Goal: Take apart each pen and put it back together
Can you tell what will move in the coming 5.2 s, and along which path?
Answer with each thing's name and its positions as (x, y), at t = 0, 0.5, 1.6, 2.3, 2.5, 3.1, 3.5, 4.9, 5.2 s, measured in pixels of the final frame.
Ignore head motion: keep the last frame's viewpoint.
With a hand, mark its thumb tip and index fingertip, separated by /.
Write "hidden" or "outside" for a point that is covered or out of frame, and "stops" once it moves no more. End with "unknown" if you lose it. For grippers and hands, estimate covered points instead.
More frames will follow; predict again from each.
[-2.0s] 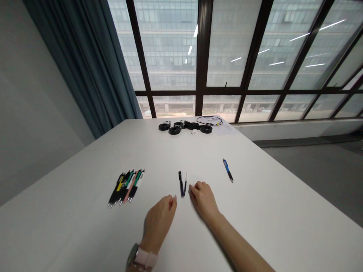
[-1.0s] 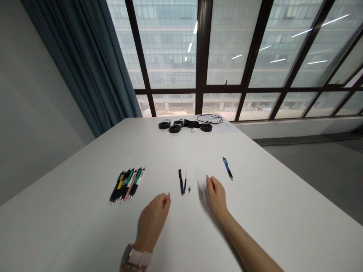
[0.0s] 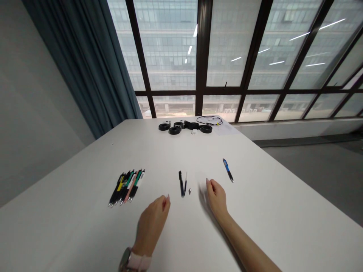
black pen barrel: (181, 184) (181, 184) (181, 184) (181, 184) (181, 181) (180, 182) (171, 186) stops
thin ink refill: (185, 184) (185, 184) (185, 184) (185, 184) (185, 184) (185, 184) (185, 184) (180, 188) (179, 188)
left hand: (167, 198)/(165, 211) (165, 199)/(164, 211) (168, 199)/(165, 212) (172, 194)/(171, 205) (179, 189)/(177, 193) (180, 189)/(177, 193) (175, 192)/(173, 196) (174, 186)/(171, 198) (174, 186)/(171, 199)
right hand: (208, 180)/(211, 192) (208, 179)/(211, 191) (207, 179)/(210, 191) (207, 179)/(210, 191) (206, 179)/(209, 191) (205, 180)/(208, 192) (195, 187)/(193, 186) (181, 196)/(180, 191) (182, 196)/(181, 193)

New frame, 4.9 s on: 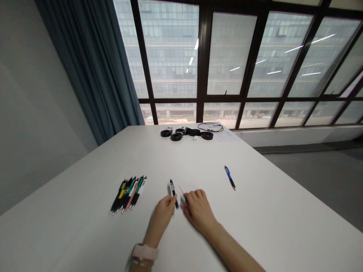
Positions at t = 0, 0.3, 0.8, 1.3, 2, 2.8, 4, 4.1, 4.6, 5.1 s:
black pen barrel: (174, 193) (174, 194) (173, 193) (160, 188) (157, 188) (173, 200) (164, 197) stops
thin ink refill: (184, 196) (183, 195) (182, 195) (181, 199) (179, 202) (191, 204) (182, 193) (182, 193) (183, 193) (185, 196)
left hand: (177, 193)/(174, 206) (178, 194)/(174, 207) (177, 195)/(175, 207) (166, 188)/(167, 197) (166, 188)/(166, 194) (180, 191)/(182, 205) (172, 188)/(173, 198) (172, 189)/(174, 199) (171, 188)/(176, 201) (172, 188)/(177, 202)
right hand: (184, 204)/(183, 198) (185, 204)/(184, 200) (188, 203)/(182, 199) (191, 207)/(183, 198) (189, 208)/(183, 199) (191, 206)/(186, 198) (194, 196)/(190, 195) (194, 195)/(191, 192) (196, 189)/(193, 195) (193, 193)/(191, 192)

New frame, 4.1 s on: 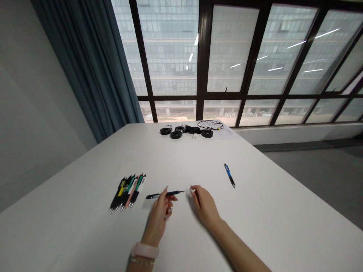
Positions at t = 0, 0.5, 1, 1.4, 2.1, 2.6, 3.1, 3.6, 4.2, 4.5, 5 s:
black pen barrel: (162, 195) (163, 195) (165, 195) (166, 195) (168, 196) (165, 196) (167, 196) (172, 198) (175, 199) (176, 199) (172, 198)
small metal pen tip: (191, 190) (194, 191) (192, 190) (191, 193) (189, 195) (191, 193) (190, 194) (190, 197) (194, 198) (196, 199) (191, 196)
left hand: (171, 187)/(173, 197) (170, 186)/(175, 199) (171, 186)/(176, 200) (173, 186)/(177, 200) (175, 187)/(181, 202) (173, 187)/(178, 201) (175, 187)/(180, 203) (180, 190)/(185, 204) (183, 192)/(189, 205) (184, 191)/(188, 206) (180, 190)/(185, 202)
right hand: (193, 193)/(190, 190) (195, 188)/(192, 194) (192, 192)/(190, 191) (191, 193)/(192, 196) (190, 193)/(191, 199) (193, 191)/(192, 196) (190, 193)/(191, 197) (190, 194)/(192, 200) (193, 191)/(196, 205) (195, 189)/(196, 206) (191, 194)/(191, 195)

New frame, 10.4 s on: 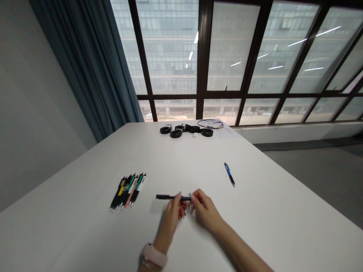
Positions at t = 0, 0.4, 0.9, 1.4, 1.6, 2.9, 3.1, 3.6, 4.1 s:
black pen barrel: (175, 198) (175, 198) (176, 197) (177, 197) (177, 198) (210, 177) (223, 173) stops
right hand: (192, 194)/(193, 205) (191, 193)/(193, 206) (192, 192)/(193, 207) (190, 195)/(193, 206) (190, 195)/(192, 206) (217, 184)/(216, 184) (229, 178)/(228, 178) (233, 179)/(234, 178) (232, 180)/(232, 178)

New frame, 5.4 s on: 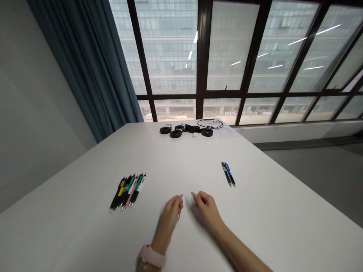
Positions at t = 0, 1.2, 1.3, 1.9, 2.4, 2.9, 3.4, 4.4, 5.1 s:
white pen with black grip: (138, 190) (138, 190) (138, 190) (141, 188) (150, 185) (186, 189) (188, 190) (181, 192) (182, 193)
left hand: (183, 193)/(180, 207) (170, 188)/(170, 198) (159, 185)/(159, 192) (142, 187)/(139, 188) (150, 185)/(149, 187) (184, 188)/(183, 190) (187, 190)/(187, 194) (186, 189)/(187, 194) (191, 190)/(192, 196)

